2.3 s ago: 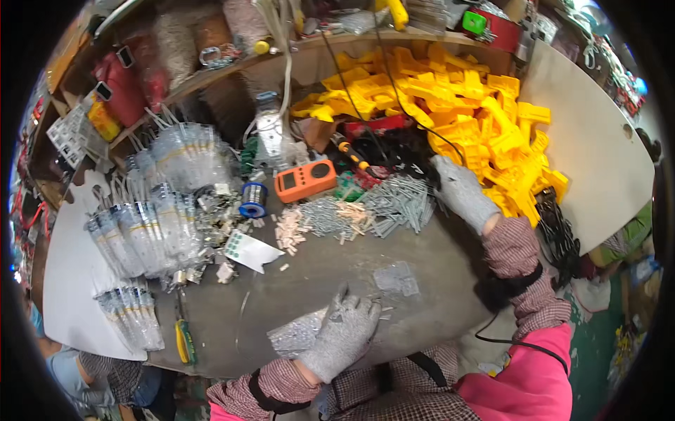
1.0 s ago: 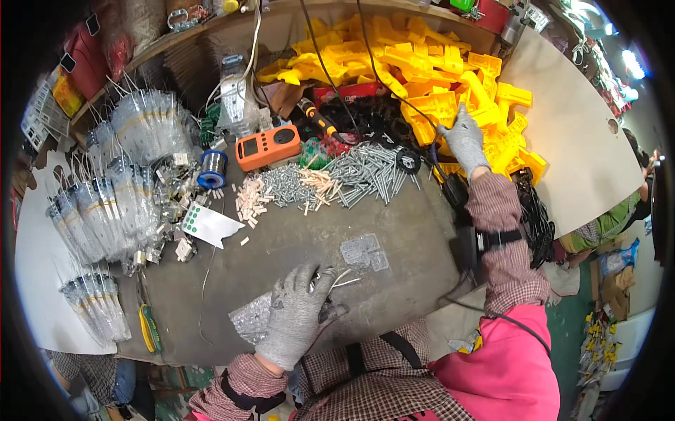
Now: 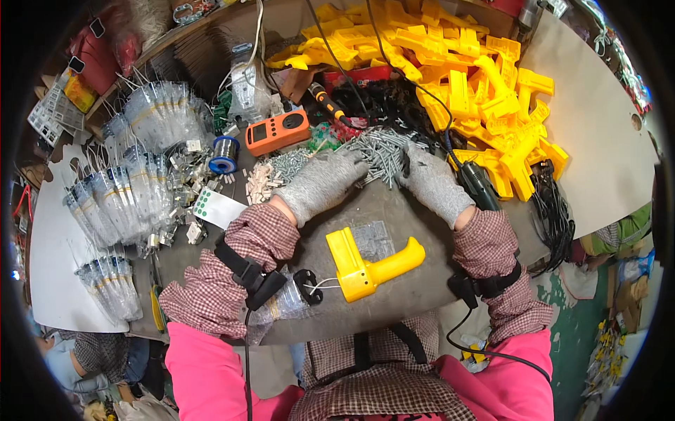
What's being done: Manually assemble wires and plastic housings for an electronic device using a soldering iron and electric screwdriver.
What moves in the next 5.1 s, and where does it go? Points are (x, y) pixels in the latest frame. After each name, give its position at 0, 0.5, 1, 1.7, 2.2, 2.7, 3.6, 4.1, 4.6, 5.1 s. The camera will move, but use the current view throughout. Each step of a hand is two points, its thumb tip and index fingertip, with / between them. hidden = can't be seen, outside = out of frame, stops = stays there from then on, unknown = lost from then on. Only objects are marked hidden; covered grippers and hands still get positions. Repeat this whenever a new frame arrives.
yellow plastic housing half: (364, 272) (364, 272) (362, 274) (361, 284) (363, 289) (366, 283) (333, 274) (335, 280) (336, 281) (333, 285)
bubble-wrapped heating plate: (283, 301) (283, 301) (283, 301) (283, 301) (283, 301) (266, 305) (241, 310) stops
dark electric screwdriver: (478, 186) (478, 186) (478, 186) (478, 186) (478, 186) (478, 186) (478, 186) (483, 191) (435, 217) (430, 231)
long silver screws: hidden (366, 169) (373, 199) (382, 244) (376, 286) hidden hidden hidden hidden hidden
left hand: (349, 186)/(361, 172) (355, 184)/(360, 173) (352, 205)/(356, 195) (380, 261)/(393, 237) (368, 285)/(402, 252) (353, 285)/(375, 260) (318, 312)/(303, 270) (321, 315)/(304, 278) stops
right hand: (402, 175)/(410, 144) (404, 165)/(405, 146) (397, 288)/(383, 282) (389, 293)/(378, 286) (390, 289)/(382, 281) (385, 293)/(379, 280) (355, 289)/(355, 260) (479, 207)/(495, 183) (475, 193)/(456, 177) (467, 203)/(447, 191)

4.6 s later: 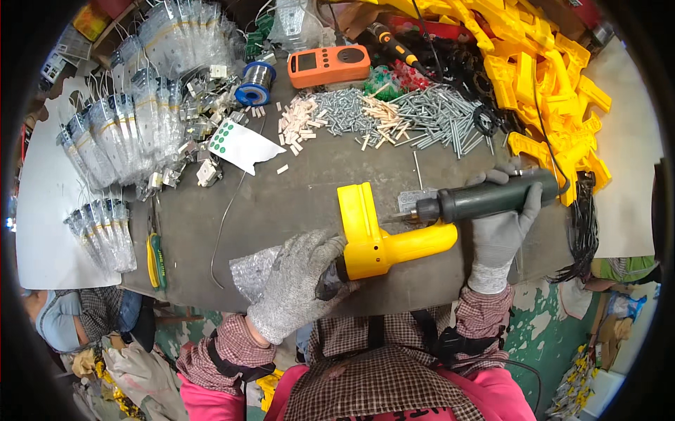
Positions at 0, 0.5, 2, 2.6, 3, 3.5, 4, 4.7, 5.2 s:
yellow plastic housing half: (371, 249) (367, 253) (363, 241) (360, 244) (362, 239) (396, 255) (397, 253) (394, 247) (388, 250)
bubble-wrapped heating plate: (262, 272) (258, 271) (263, 265) (263, 269) (264, 264) (315, 268) (313, 274) (283, 247) (277, 254)
dark electric screwdriver: (488, 197) (482, 211) (484, 228) (480, 232) (487, 225) (524, 201) (528, 197) (533, 191) (533, 191)
left hand: (347, 286)/(340, 239) (347, 289)/(336, 243) (309, 291)/(335, 272) (312, 296)/(326, 276) (315, 288)/(331, 265) (377, 209)/(387, 194) (375, 265)/(386, 208) (348, 286)/(351, 227) (341, 289)/(344, 232)
right hand: (543, 186)/(525, 161) (535, 193)/(516, 174) (539, 218)/(523, 196) (534, 221)/(510, 207) (542, 215)/(513, 188) (523, 182)/(524, 163) (419, 66)/(423, 65) (383, 86)/(385, 78) (402, 92)/(400, 71)

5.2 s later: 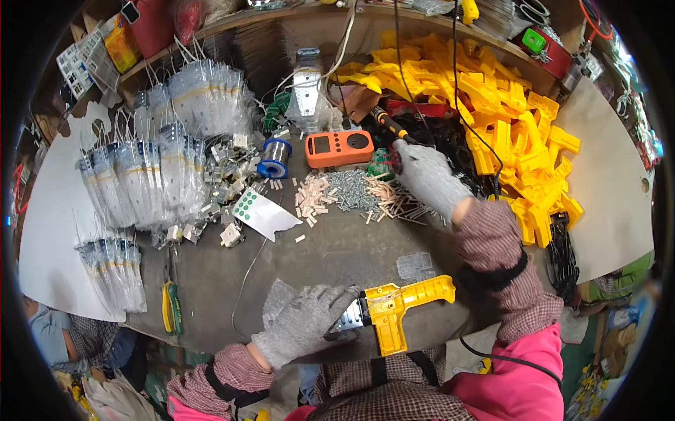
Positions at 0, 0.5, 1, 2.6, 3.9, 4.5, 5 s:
yellow plastic housing half: (391, 303) (398, 301) (392, 301) (392, 303) (393, 324) (401, 321) (397, 316)
short red wire: (393, 160) (422, 222) (430, 282) (443, 278) hidden (392, 282) (375, 282)
short green wire: hidden hidden (433, 267) hidden (420, 267) (366, 281) (369, 286)
left hand: (353, 337)/(356, 289) (376, 327)/(390, 285) (376, 292)/(378, 283) (377, 289)/(379, 276) (382, 303)/(384, 288) (371, 339)/(396, 326) (364, 298)/(359, 269)
right hand: (402, 169)/(401, 151) (423, 238)/(423, 228) (423, 282)/(420, 280) (421, 292)/(420, 299) (414, 312)/(401, 299) (396, 294)/(389, 286) (382, 296)/(379, 284)

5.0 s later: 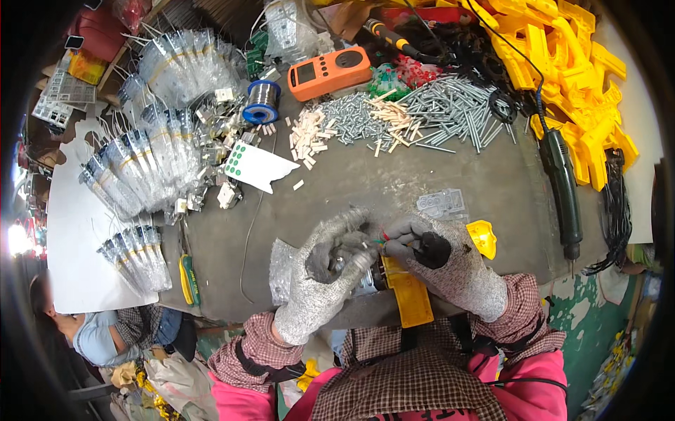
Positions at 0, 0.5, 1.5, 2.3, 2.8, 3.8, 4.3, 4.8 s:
short red wire: (384, 236) (380, 248) (372, 241) (399, 248) (394, 249) (393, 250) (395, 258) (396, 252)
short green wire: (377, 241) (384, 216) (375, 236) (395, 248) (399, 248) (380, 249) (376, 257) hidden
left hand: (370, 258)/(363, 221) (372, 260)/(351, 200) (363, 238)/(338, 191) (350, 271)/(364, 237) (361, 256)/(359, 263) (369, 256)/(356, 264) (362, 270)/(360, 266) (368, 251)/(363, 239)
right hand: (394, 254)/(391, 238) (393, 259)/(395, 250) (387, 245)/(388, 230) (383, 266)/(380, 248) stops

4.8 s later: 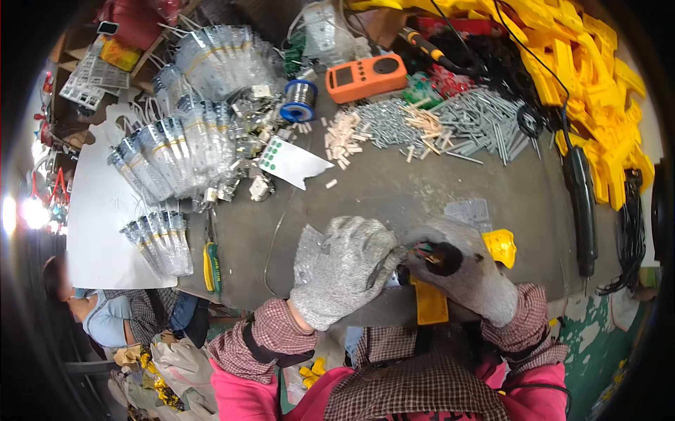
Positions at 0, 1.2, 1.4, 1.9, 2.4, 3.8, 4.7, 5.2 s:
short red wire: (422, 254) (420, 247) (419, 243) (393, 269) stops
black power cord: hidden hidden hidden hidden (627, 230) (532, 166) (509, 168) (510, 168)
small pale insulating sleeve: hidden hidden hidden hidden hidden hidden (383, 187) (396, 205)
left hand: (394, 252)/(391, 240) (386, 260)/(391, 245) (394, 261)/(399, 245) (410, 157)/(397, 148) (387, 137)/(388, 125) (331, 252)/(337, 241) (381, 194)/(380, 179) (387, 208)/(392, 194)
right hand: (409, 267)/(409, 249) (409, 264)/(410, 245) (423, 265)/(422, 244) (505, 198)/(503, 190) (626, 207)/(633, 200) (525, 232)/(520, 226) (426, 217)/(412, 213) (415, 231)/(413, 218)

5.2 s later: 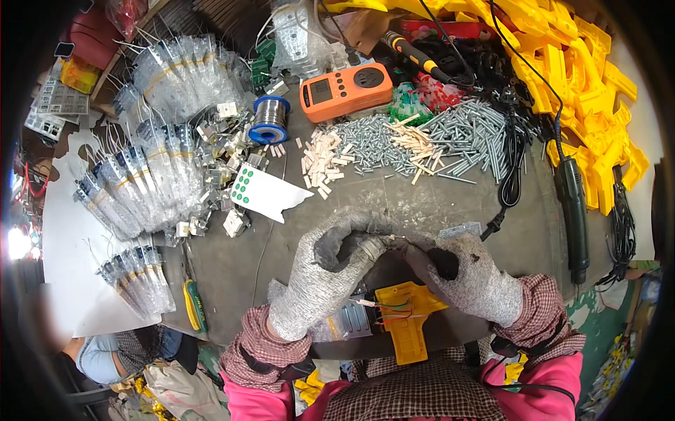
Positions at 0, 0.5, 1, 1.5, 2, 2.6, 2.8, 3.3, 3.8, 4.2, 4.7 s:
yellow plastic housing half: (408, 308) (408, 308) (408, 308) (408, 308) (408, 308) (408, 308) (408, 308) (416, 314) (401, 322) stops
bubble-wrapped heating plate: (337, 322) (337, 322) (337, 322) (337, 322) (337, 322) (337, 322) (337, 322) (305, 306) (288, 306) stops
short red wire: (394, 314) (394, 314) (394, 314) (394, 314) (394, 314) (394, 314) (392, 304) (387, 282) (366, 299) hidden hidden
short green wire: (395, 306) (395, 306) (395, 306) (395, 306) (395, 306) (395, 306) (392, 300) (385, 285) (369, 301) (375, 311) (384, 325)
black power cord: (508, 192) (509, 191) (509, 192) (515, 192) (504, 193) (506, 202) (497, 215) (493, 217) (482, 233) (480, 239) (480, 231)
small pale insulating sleeve: (388, 238) hidden hidden hidden (412, 231) hidden hidden hidden (394, 279) (395, 279) hidden
left hand: (379, 242)/(382, 226) (376, 239)/(386, 225) (385, 254)/(396, 239) (398, 265)/(408, 246) (400, 245)/(396, 241) (311, 370)/(321, 349) (371, 295)/(360, 272) (398, 326)/(390, 308) (373, 297)/(376, 282) (375, 295)/(375, 284) (384, 302)/(384, 287)
right hand: (409, 262)/(405, 247) (410, 265)/(407, 247) (413, 267)/(408, 245) (429, 264)/(419, 254) (426, 250)/(399, 218) (426, 237)/(415, 244) (421, 288)/(412, 281) (398, 279)/(398, 279) (393, 296)/(403, 300) (393, 298)/(397, 293) (405, 277)/(394, 265)

